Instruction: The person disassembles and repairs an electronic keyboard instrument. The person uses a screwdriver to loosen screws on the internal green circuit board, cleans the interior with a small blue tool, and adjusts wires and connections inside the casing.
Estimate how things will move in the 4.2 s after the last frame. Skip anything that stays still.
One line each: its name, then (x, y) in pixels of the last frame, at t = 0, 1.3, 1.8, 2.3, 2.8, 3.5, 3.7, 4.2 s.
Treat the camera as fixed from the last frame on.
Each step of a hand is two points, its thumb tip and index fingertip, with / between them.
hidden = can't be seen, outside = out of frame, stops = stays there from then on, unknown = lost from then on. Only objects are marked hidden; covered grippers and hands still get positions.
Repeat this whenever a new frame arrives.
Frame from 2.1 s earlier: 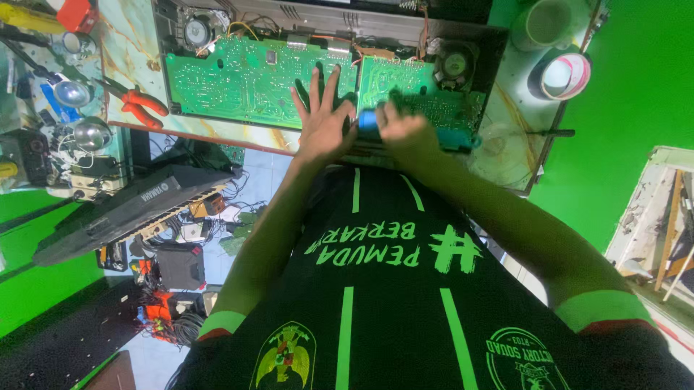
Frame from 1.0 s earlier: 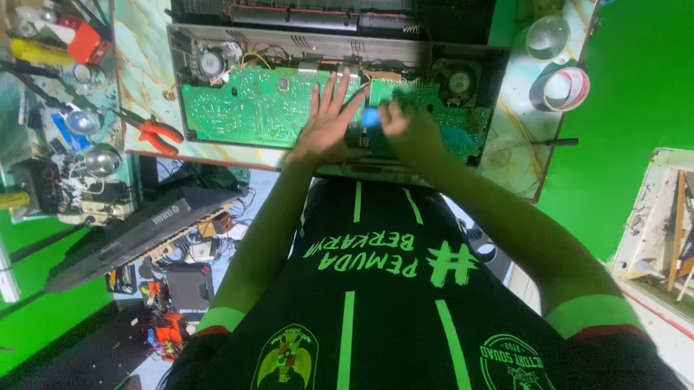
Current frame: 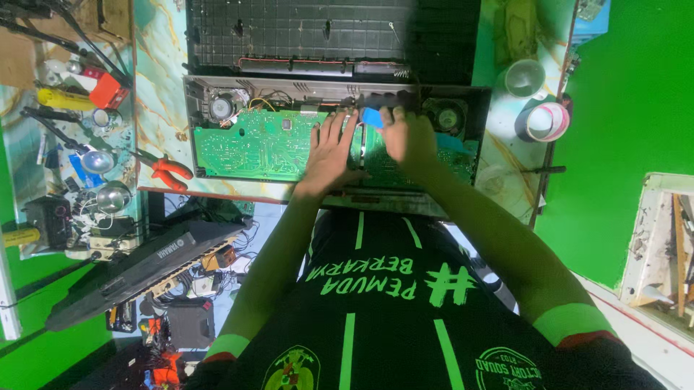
blue cleaning brush: (416, 132) (447, 140) (450, 141) (437, 139) (430, 136) (425, 134) (437, 137) (427, 132)
left hand: (365, 177)/(350, 115) (370, 155)/(347, 113) stops
right hand: (384, 124)/(392, 127) (419, 141)/(412, 122) (416, 135)/(414, 122) (408, 140)/(407, 119) (394, 138)/(397, 126) (395, 129)/(391, 114) (411, 134)/(410, 124) (401, 131)/(401, 123)

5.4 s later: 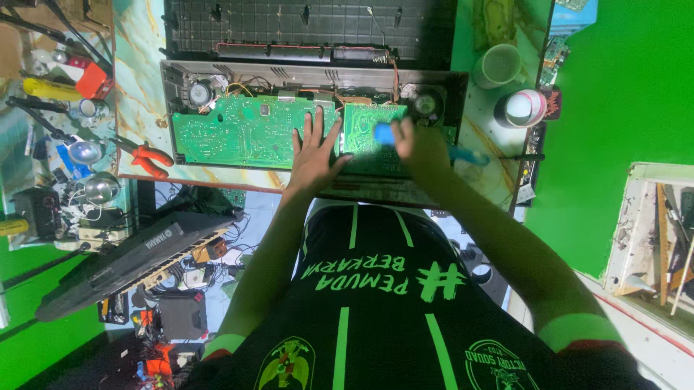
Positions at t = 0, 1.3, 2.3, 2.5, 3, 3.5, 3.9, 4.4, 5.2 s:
blue cleaning brush: (430, 145) (394, 158) (396, 129) (390, 152) (386, 177) (384, 197) (382, 200) (402, 196) (402, 170)
left hand: (350, 157)/(337, 118) (334, 154)/(338, 121) (339, 154)/(332, 120) (349, 158)/(335, 124) (350, 174)/(351, 137) (348, 185)/(353, 141) (345, 188)/(353, 138) (350, 176)/(349, 132) (345, 168)/(344, 134)
right hand: (396, 137)/(402, 132) (369, 159)/(366, 146) (371, 119)/(377, 110) (367, 143)/(372, 130) (365, 162)/(382, 154) (373, 174)/(389, 180) (377, 178)/(386, 176) (382, 186)/(383, 173) (369, 161)/(372, 152)

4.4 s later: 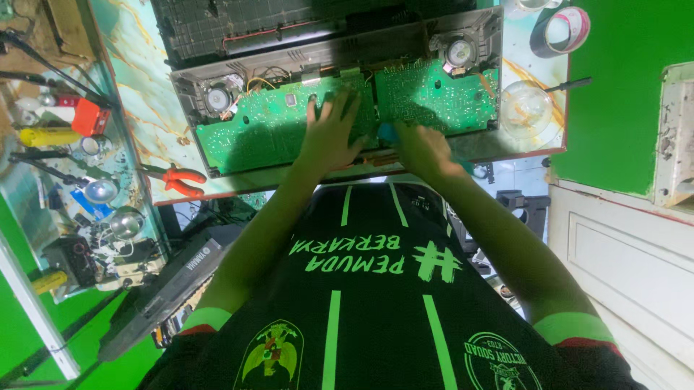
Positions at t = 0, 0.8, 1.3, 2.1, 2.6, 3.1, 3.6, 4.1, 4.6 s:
blue cleaning brush: (427, 151) (421, 122) (426, 117) (430, 89) (438, 99) (439, 97) (448, 86) (446, 98) (448, 104)
left hand: (368, 141)/(357, 94) (360, 134)/(351, 97) (357, 132)/(353, 97) (371, 144)/(354, 97) (358, 155)/(353, 99) (364, 154)/(351, 98) (363, 153)/(353, 100) (381, 146)/(353, 99) (364, 136)/(350, 101)
right hand: (403, 145)/(401, 132) (385, 121)/(386, 111) (394, 123)/(387, 109) (397, 87)/(405, 81) (402, 105)/(404, 90) (401, 87)/(412, 76) (413, 82)/(409, 67) (407, 92)/(418, 91) (412, 101)/(418, 101)

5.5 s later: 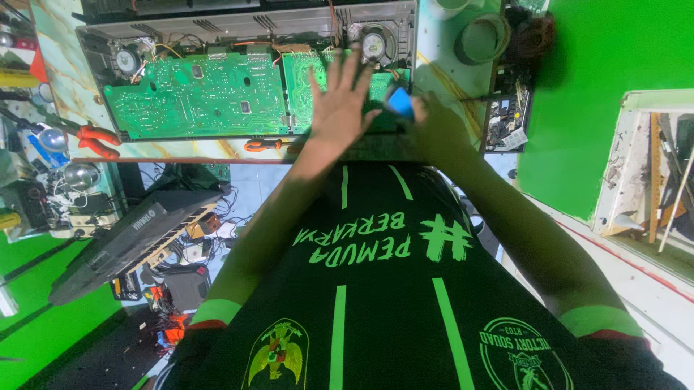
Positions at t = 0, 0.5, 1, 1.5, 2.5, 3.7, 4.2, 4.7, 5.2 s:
blue cleaning brush: (428, 132) (419, 131) (415, 124) (417, 130) (414, 133) (420, 121) (407, 122) (425, 113) (425, 138)
left hand: (377, 113)/(369, 61) (381, 111)/(391, 81) (392, 111)/(393, 76) (392, 109)/(392, 74) (391, 108)/(393, 74) (389, 115)/(384, 77) (386, 118)/(375, 81) (384, 123)/(378, 85) (369, 125)/(370, 90)
right hand: (401, 123)/(410, 96) (403, 111)/(421, 84) (410, 112)/(421, 75) (412, 111)/(424, 70) (408, 117)/(417, 73) (411, 100)/(424, 55) (402, 101)/(409, 52) (411, 96)/(425, 50) (411, 141)/(413, 120)

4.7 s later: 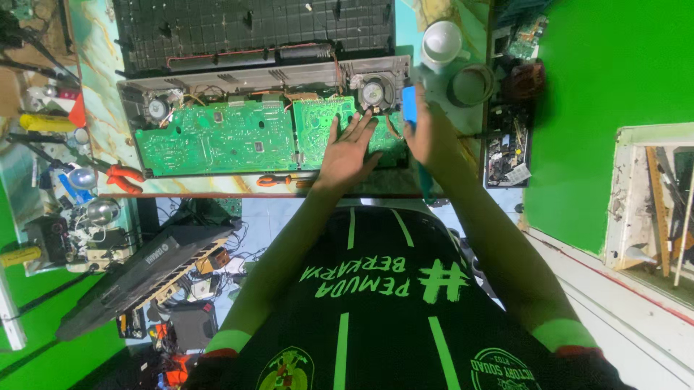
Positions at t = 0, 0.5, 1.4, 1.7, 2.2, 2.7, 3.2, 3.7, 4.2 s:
blue cleaning brush: (418, 143) (420, 166) (406, 150) (401, 164) (419, 146) (433, 145) (409, 166) (413, 165) (425, 166)
left hand: (380, 153)/(373, 119) (366, 155)/(366, 123) (366, 160)/(366, 128) (364, 162)/(358, 119) (363, 170)/(366, 128) (348, 172)/(346, 126) (343, 172)/(337, 128) (338, 175)/(337, 131) (341, 169)/(340, 126)
right hand: (405, 128)/(415, 88) (407, 169)/(408, 150) (392, 155)/(399, 156) (391, 158)/(395, 157) (402, 146)/(407, 146) (413, 145)/(418, 143) (391, 163)/(385, 149) (385, 161)/(385, 150) (400, 166)/(394, 145)

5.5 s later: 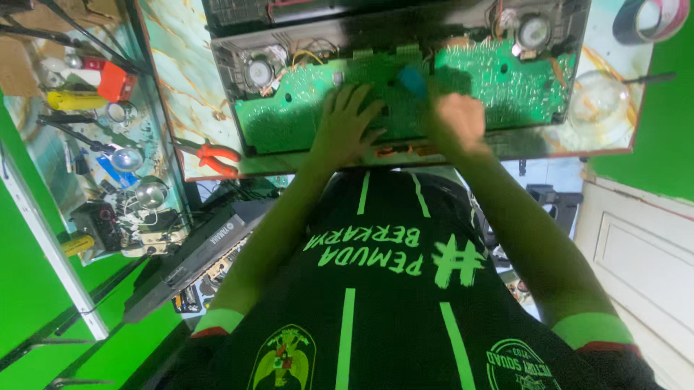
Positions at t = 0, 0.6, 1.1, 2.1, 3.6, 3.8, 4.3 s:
blue cleaning brush: (445, 117) (461, 92) (484, 57) (422, 97) (405, 101) stops
thin red and black wire: (464, 37) (464, 37) (464, 37) (464, 37) (388, 43) stops
left hand: (383, 132)/(382, 100) (374, 119)/(370, 101) (378, 106)/(367, 91) (365, 91)/(361, 76) (372, 47)/(373, 46) (377, 51)/(373, 47) (369, 42)/(370, 44)
right hand: (442, 110)/(447, 113) (458, 83)/(466, 90) (455, 59)/(451, 38) (403, 105)/(397, 97) (394, 40)/(397, 38) stops

